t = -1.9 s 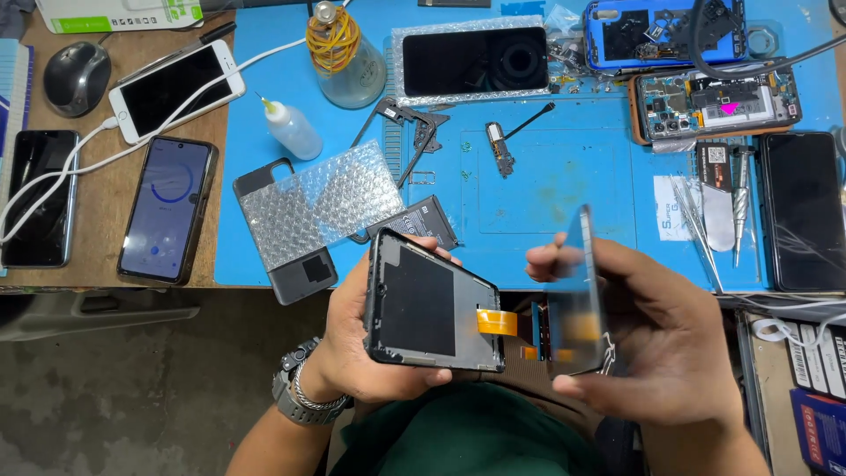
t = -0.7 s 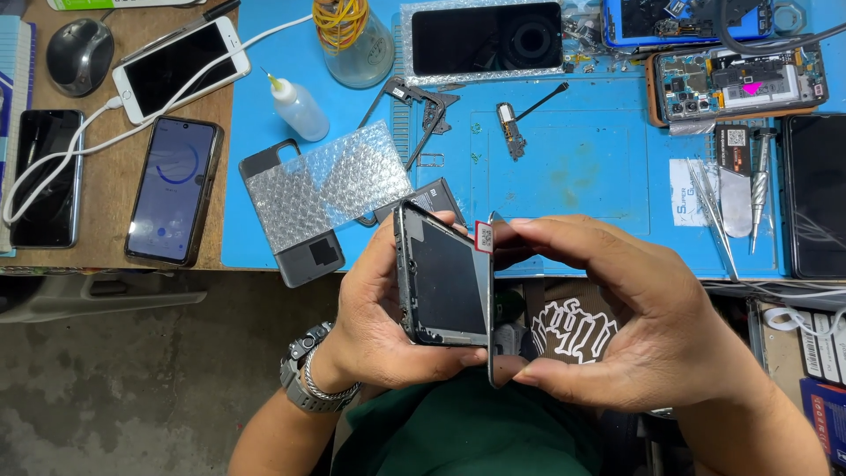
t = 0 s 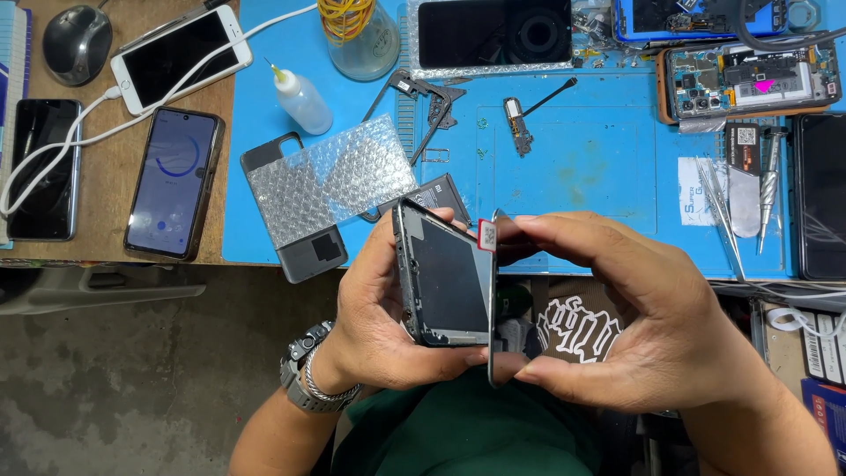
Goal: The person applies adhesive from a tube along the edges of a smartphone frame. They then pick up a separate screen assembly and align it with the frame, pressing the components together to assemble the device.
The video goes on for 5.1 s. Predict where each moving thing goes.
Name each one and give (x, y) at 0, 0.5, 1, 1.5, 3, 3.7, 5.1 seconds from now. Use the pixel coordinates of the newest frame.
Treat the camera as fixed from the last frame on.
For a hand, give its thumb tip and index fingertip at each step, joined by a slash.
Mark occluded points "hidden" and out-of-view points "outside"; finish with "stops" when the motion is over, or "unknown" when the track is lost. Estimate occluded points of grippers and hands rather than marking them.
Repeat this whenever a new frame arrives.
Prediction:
black smartphone frame: (442, 278) (458, 290) (445, 291) (440, 301) (424, 213) (480, 173) (495, 165)
black phone screen assembly: (494, 296) (511, 257) (501, 261) (491, 259) (467, 177) (532, 148) (555, 158)
left hand: (480, 358)/(445, 212) (488, 368)/(456, 227) (482, 369)/(453, 228) (483, 375)/(455, 232) (431, 244)/(452, 174) (483, 185)/(499, 143) (496, 179)/(513, 140)
right hand: (522, 374)/(525, 223) (528, 364)/(526, 208) (526, 363)/(513, 211) (516, 357)/(505, 208) (468, 235)/(466, 161) (525, 180)/(523, 125) (551, 180)/(559, 130)

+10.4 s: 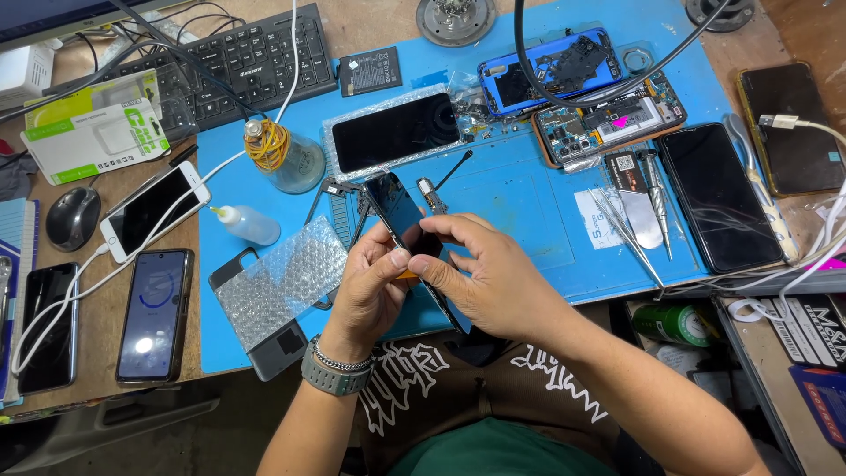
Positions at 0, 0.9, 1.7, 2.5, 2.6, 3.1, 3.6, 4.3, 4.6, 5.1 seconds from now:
black smartphone frame: (407, 257) (386, 290) (398, 291) (431, 314) (434, 313) (420, 293) (424, 281) (471, 301) (462, 337) (349, 383)
black phone screen assembly: (420, 243) (392, 284) (403, 288) (434, 313) (436, 312) (424, 291) (424, 279) (472, 298) (462, 337) (349, 383)
left hand: (399, 257)/(413, 223) (341, 274)/(408, 225) (359, 275)/(421, 232) (408, 267)/(398, 304) (413, 269)/(407, 297) (378, 251)/(392, 246) (372, 273)/(370, 254) (427, 327)/(425, 307) (431, 356)/(448, 318) (341, 364)/(354, 324)
right hand: (409, 256)/(416, 224) (437, 374)/(425, 311) (456, 358)/(430, 342) (468, 378)/(448, 375) (469, 375)/(450, 373) (494, 364)/(519, 282) (481, 302)/(488, 276) (525, 288)/(530, 254) (490, 296)/(479, 268) (344, 247)/(333, 213)

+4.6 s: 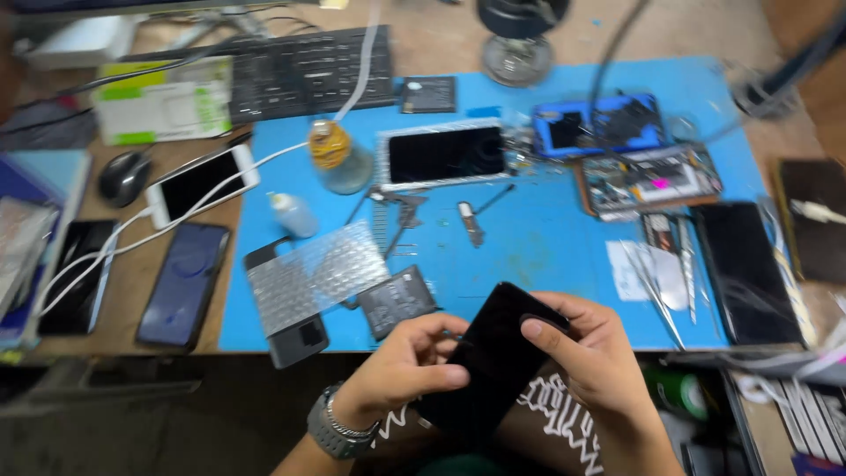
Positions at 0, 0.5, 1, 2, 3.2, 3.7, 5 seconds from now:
black smartphone frame: (492, 360) (377, 385) (304, 412) (292, 406) (437, 411) (292, 434) (278, 431)
black phone screen assembly: (492, 360) (377, 385) (304, 412) (292, 406) (437, 411) (292, 434) (278, 431)
small plastic squeeze bottle with yellow nozzle: (292, 216) (292, 216) (275, 211) (263, 191) (270, 195) (251, 191) (257, 194)
left hand: (463, 372)/(480, 339) (374, 365)/(388, 329) (298, 397)/(308, 369) (283, 387)/(291, 355) (441, 398)/(467, 375) (290, 434)/(310, 405) (273, 418)/(296, 381)
right hand: (525, 325)/(515, 297) (396, 254)/(390, 220) (256, 220)/(259, 129) (261, 208)/(247, 132) (513, 361)/(484, 289) (265, 208)/(254, 134) (257, 213)/(252, 127)

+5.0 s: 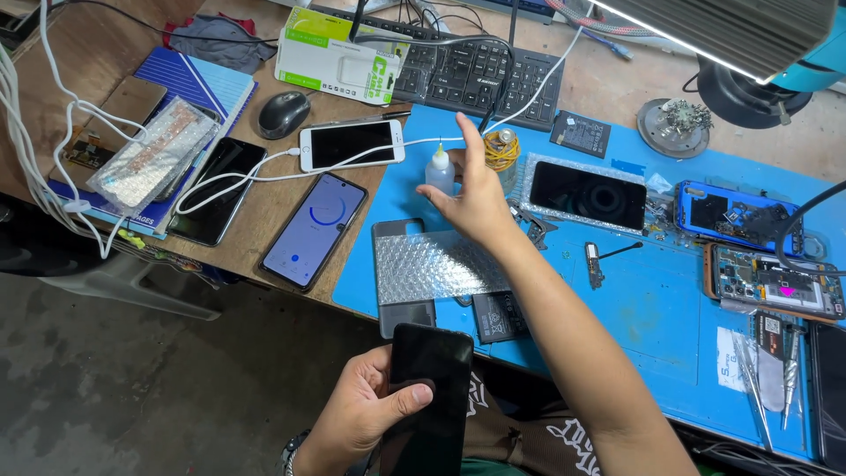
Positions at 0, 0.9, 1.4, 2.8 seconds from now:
black smartphone frame: (426, 401) (543, 428) (583, 443) (565, 427)
black phone screen assembly: (426, 401) (543, 428) (583, 443) (565, 427)
small plastic squeeze bottle with yellow nozzle: (439, 177) (454, 192) stops
left hand: (431, 388)/(441, 360) (568, 421)/(573, 408) (601, 439)/(588, 431) (582, 413)/(586, 396)
right hand: (420, 192)/(458, 117) (602, 435)/(582, 343) (639, 452)/(621, 379) (677, 444)/(669, 379)

